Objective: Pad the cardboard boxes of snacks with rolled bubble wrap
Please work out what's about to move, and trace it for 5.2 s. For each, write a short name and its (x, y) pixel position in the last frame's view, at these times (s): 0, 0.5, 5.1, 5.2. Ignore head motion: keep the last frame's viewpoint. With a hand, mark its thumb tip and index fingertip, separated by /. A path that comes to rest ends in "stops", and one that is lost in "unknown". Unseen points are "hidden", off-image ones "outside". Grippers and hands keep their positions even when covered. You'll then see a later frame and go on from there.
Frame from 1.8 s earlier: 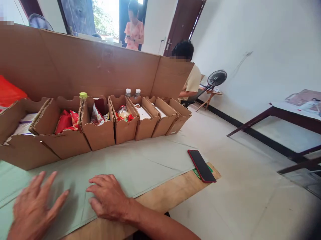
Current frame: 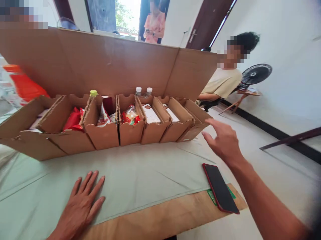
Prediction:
cardboard box of red snack bags: (195, 120) (199, 136) (176, 141) (176, 141)
bubble wrap sheet: hidden hidden outside (14, 210)
left hand: (101, 196)/(104, 178) (98, 199)/(102, 179) outside outside/(18, 184)
right hand: (202, 131)/(201, 124) (203, 138)/(205, 143) (70, 217)/(79, 197) (69, 211)/(73, 195)

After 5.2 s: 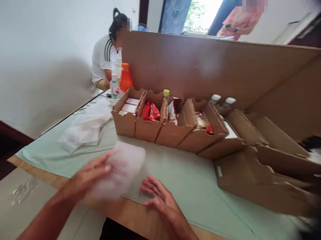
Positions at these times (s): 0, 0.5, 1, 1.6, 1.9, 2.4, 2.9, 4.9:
cardboard box of red snack bags: (263, 181) (263, 181) (263, 181) (263, 181) (263, 181) (263, 181) (263, 181) (304, 202)
bubble wrap sheet: (119, 171) (170, 204) (177, 207) (176, 196) (173, 194) (175, 193) (173, 197) outside
left hand: (110, 164)/(117, 151) (163, 224)/(152, 189) (168, 229)/(168, 214) (164, 206)/(166, 190) (163, 204)/(165, 189) (165, 197)/(169, 188) (167, 201)/(171, 193) (282, 206)/(293, 215)
right hand: (157, 197)/(146, 181) (188, 178)/(187, 167) outside/(190, 230) (196, 229)/(196, 209) (190, 234)/(182, 222) (192, 219)/(188, 207) (189, 220)/(184, 207) outside

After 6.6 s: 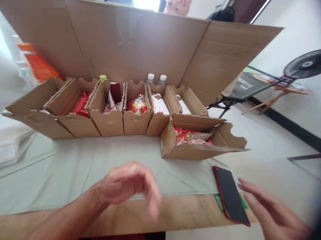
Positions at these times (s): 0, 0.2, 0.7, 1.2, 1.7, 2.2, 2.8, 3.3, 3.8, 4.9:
cardboard box of red snack bags: (198, 139) (198, 139) (183, 165) (169, 161) (138, 154) (181, 177) (230, 182) (224, 131) (215, 117) (217, 114)
cardboard box with white carton: (189, 103) (189, 103) (189, 103) (189, 103) (189, 103) (189, 103) (189, 103) (189, 103) (189, 103) (188, 112)
left hand: (154, 170)/(163, 191) (171, 160)/(166, 137) (140, 182)/(138, 159) (111, 174)/(108, 147) (101, 181)/(94, 155) (136, 225)/(141, 199) (182, 200)/(188, 172) (178, 195)/(191, 183) (182, 195)/(191, 190) (179, 189)/(189, 185)

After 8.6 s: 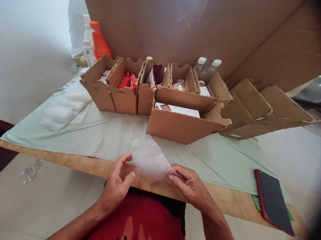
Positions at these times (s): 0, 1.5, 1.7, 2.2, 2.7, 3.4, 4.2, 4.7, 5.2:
bubble wrap sheet: (150, 160) (165, 158) (159, 156) (147, 153) (140, 153) (134, 144) (135, 148) (139, 151) (149, 157)
left hand: (134, 171)/(133, 154) (140, 160)/(147, 155) (135, 152)/(136, 143) (126, 134)/(127, 126) (132, 174)/(142, 164) (128, 163)/(133, 153) (126, 148)/(128, 143) (132, 149)/(123, 140) (148, 161)/(149, 159)
right hand: (169, 173)/(163, 177) (197, 165)/(191, 158) (182, 156)/(183, 150) (166, 174)/(166, 155) (149, 168)/(146, 164) (142, 159)/(135, 158) (144, 149)/(139, 148) (145, 148)/(143, 149) (151, 165)/(154, 145)

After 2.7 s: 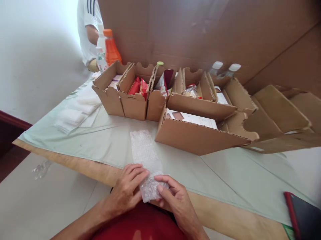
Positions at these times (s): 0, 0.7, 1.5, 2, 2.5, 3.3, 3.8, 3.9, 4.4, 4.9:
cardboard box with white carton: (201, 127) (201, 127) (201, 127) (201, 127) (201, 127) (201, 127) (201, 127) (201, 127) (201, 127) (168, 145)
bubble wrap sheet: (147, 164) (141, 154) (141, 158) (146, 161) (158, 170) (256, 111) (225, 129) (222, 129) (223, 133) (223, 133)
left hand: (138, 187)/(149, 177) (134, 174)/(139, 164) (133, 157)/(135, 151) (139, 159)/(129, 148) (156, 175)/(157, 172) (160, 164)/(161, 160) (160, 168)/(165, 166) (161, 168)/(165, 167) (158, 145)/(150, 125) (143, 159)/(136, 143)
right hand: (157, 183)/(153, 177) (149, 170)/(141, 168) (151, 160)/(146, 158) (153, 158)/(150, 158) (159, 179)/(162, 156) (276, 116)/(306, 89) (230, 128)/(229, 135) (227, 129)/(227, 134) (251, 150)/(257, 138) (202, 176)/(205, 162)

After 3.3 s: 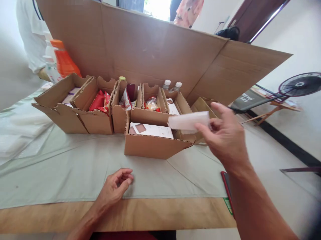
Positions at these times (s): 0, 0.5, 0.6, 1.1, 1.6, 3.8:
cardboard box with white carton: (155, 136) (155, 136) (155, 136) (155, 136) (133, 158) hidden
bubble wrap sheet: (189, 121) (177, 135) (175, 135) (176, 138) (176, 138) hidden
left hand: (130, 178)/(131, 173) (130, 182)/(135, 179) (130, 182)/(135, 179) (124, 159)/(116, 139) (108, 180)/(101, 161) (188, 176)/(185, 158)
right hand: (199, 124)/(210, 106) (180, 133)/(180, 139) (179, 134)/(179, 138) (193, 150)/(196, 139) (164, 181)/(165, 167) unknown

